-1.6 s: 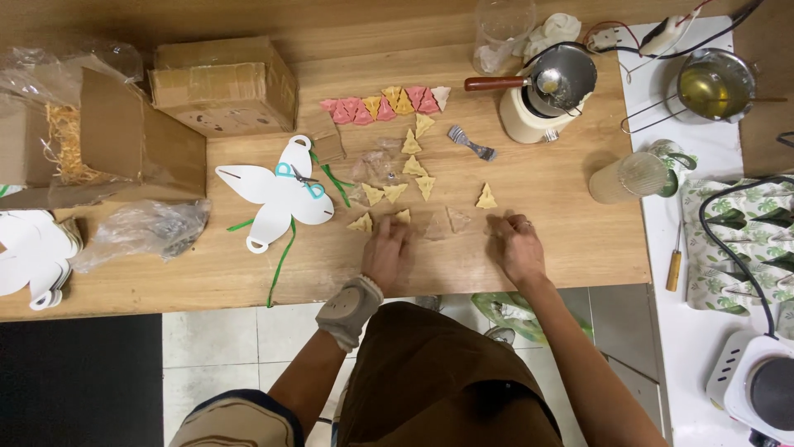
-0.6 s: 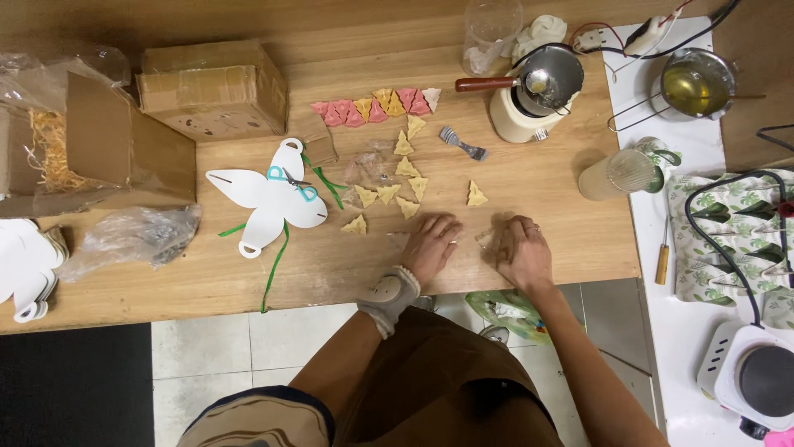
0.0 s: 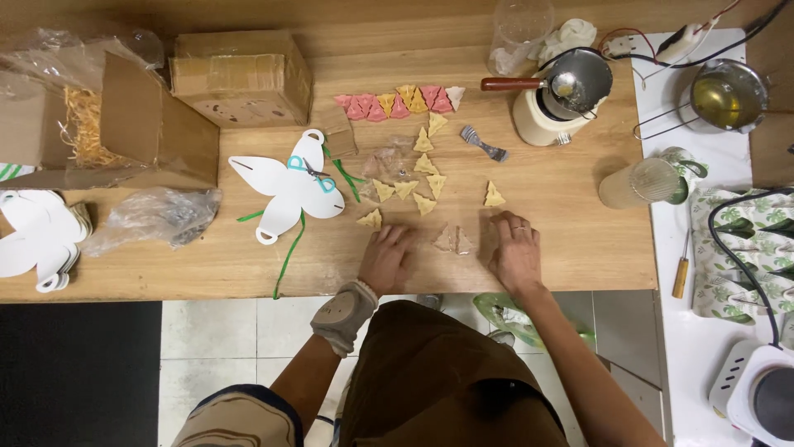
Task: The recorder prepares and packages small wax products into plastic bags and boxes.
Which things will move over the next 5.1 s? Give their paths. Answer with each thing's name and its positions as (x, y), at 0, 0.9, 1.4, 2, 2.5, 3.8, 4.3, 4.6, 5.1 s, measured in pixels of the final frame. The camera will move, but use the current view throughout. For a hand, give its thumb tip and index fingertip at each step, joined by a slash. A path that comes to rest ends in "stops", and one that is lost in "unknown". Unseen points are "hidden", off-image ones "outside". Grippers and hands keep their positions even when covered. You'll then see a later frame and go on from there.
left hand: (408, 258)/(419, 230) (407, 231)/(412, 209) (371, 212)/(363, 191) (396, 218)/(394, 210) (392, 171)/(407, 152) (464, 234)/(463, 201) (345, 191)/(345, 167) (350, 277)/(363, 254) (363, 206)/(368, 187)
right hand: (501, 249)/(494, 222) (453, 256)/(450, 220) (477, 261)/(490, 229) (475, 263)/(475, 237) (506, 267)/(510, 247) (541, 265)/(557, 231) (495, 267)/(506, 251) (377, 252)/(381, 219) (403, 267)/(416, 236)

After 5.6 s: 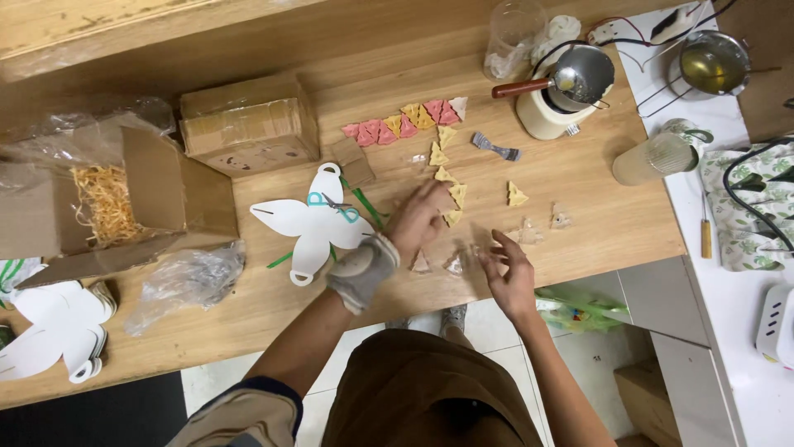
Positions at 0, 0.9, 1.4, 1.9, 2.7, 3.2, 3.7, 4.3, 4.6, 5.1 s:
pale yellow tree-shaped wax piece: (515, 195) (515, 195) (515, 195) (529, 192) (471, 171) (472, 159) (472, 159) (472, 159) hidden hidden
pale yellow tree-shaped wax piece: (411, 211) (411, 211) (411, 211) (411, 211) (415, 194) (413, 174) hidden hidden hidden hidden
left hand: (433, 217)/(446, 181) (435, 168)/(433, 149) (489, 217)/(492, 191) (483, 225)/(483, 197) (424, 200)/(412, 189) (479, 222)/(476, 167) (429, 179)/(428, 178) (472, 208)/(481, 210) (590, 241)/(620, 236) outside
right hand: (481, 255)/(494, 229) (556, 236)/(552, 220) (517, 204)/(525, 206) (554, 197)/(544, 179) (477, 196)/(479, 167) (521, 227)/(516, 209) (546, 246)/(540, 227) (502, 239)/(513, 208) (527, 278)/(554, 225) outside

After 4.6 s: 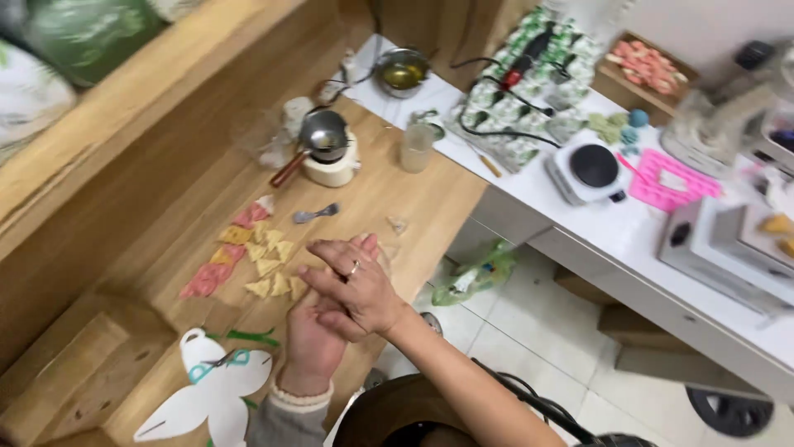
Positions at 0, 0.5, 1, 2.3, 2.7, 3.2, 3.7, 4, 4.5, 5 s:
amber tree-shaped wax piece: hidden (768, 220) (768, 220) (768, 220) (768, 220) (768, 220) (768, 220) (768, 220) (781, 215) (793, 210)
left hand: (322, 265)/(361, 237) (507, 222)/(545, 212) (745, 187)/(744, 194) outside outside outside outside outside outside outside
right hand: (317, 317)/(302, 270) (690, 272)/(708, 265) outside outside outside outside outside outside outside outside

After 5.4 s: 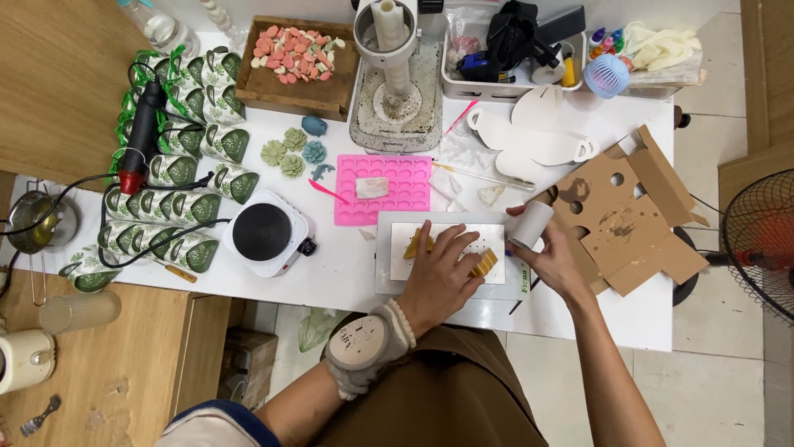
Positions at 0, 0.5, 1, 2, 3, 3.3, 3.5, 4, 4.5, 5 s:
grey handheld torch: (530, 226) (518, 250) (483, 266) (451, 257) (507, 263) (524, 259) (476, 259) (517, 248) (494, 235) (483, 242)
amber tree-shaped wax piece: (485, 262) (481, 270) hidden hidden (473, 259) (473, 259) (472, 257) (469, 254) stops
left hand: (482, 282)/(481, 256) (491, 288)/(475, 249) (431, 281)/(414, 223) (422, 279)/(413, 223) (443, 287)/(434, 225) (445, 284)/(432, 225) (442, 279)/(432, 229) (477, 275)/(472, 231) (442, 281)/(424, 223) (444, 277)/(427, 226)
right hand: (504, 250)/(511, 213) (543, 272)/(549, 237) (508, 292)/(513, 259) (467, 288)/(476, 260) (503, 301)/(517, 274) (515, 295)/(538, 269) (482, 297)/(499, 264) (517, 278)/(543, 251) (489, 274)/(509, 245) (488, 275)/(502, 242)

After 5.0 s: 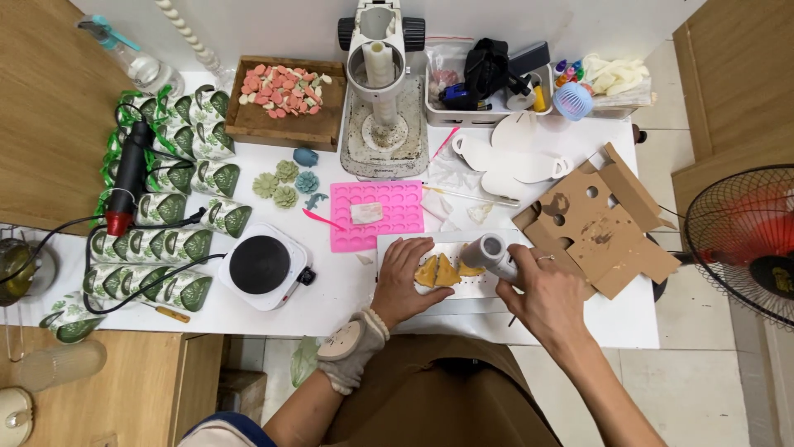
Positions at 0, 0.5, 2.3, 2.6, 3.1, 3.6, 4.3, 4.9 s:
grey handheld torch: (488, 255) (474, 268) hidden hidden hidden hidden hidden hidden
left hand: (452, 291)/(431, 243) (451, 291)/(431, 244) (268, 346)/(276, 322) outside/(142, 430) outside outside outside outside
right hand: (495, 285)/(505, 253) (491, 299)/(497, 267) (379, 349)/(352, 322) outside outside outside outside outside

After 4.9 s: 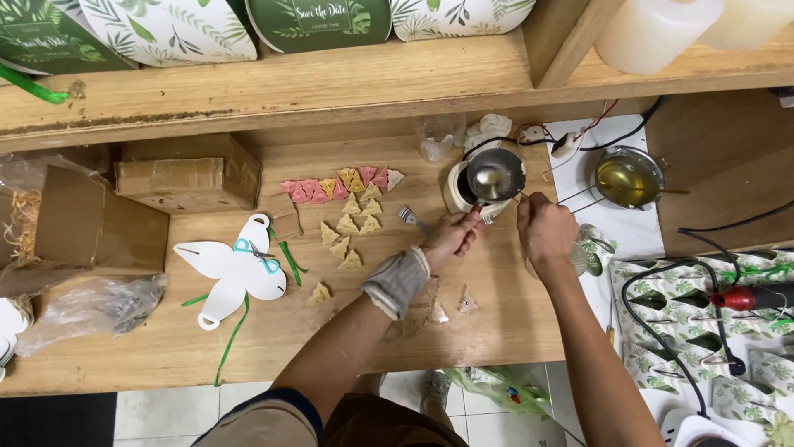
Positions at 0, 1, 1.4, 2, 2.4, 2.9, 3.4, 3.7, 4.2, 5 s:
small saucepan with red-brown handle: (494, 176) (475, 260) (508, 238) (527, 269) (539, 281) (517, 283) (483, 219) (494, 185) stops
left hand: (474, 214)/(479, 230) (435, 307)/(430, 321) (463, 284)/(459, 297) (470, 308)/(469, 308) (479, 316)/(471, 311) (460, 318)/(454, 307) (443, 251)/(441, 263) (458, 204)/(454, 218) (438, 210)/(425, 200) (449, 312)/(452, 305)
right hand: (524, 199)/(530, 210) (537, 299)/(543, 306) (566, 283)/(558, 301) (579, 288)/(582, 301) (598, 327)/(611, 344) (565, 331)/(584, 352) (528, 286)/(543, 292) (530, 375)/(538, 384) (541, 384)/(541, 400) (580, 389)/(573, 422)

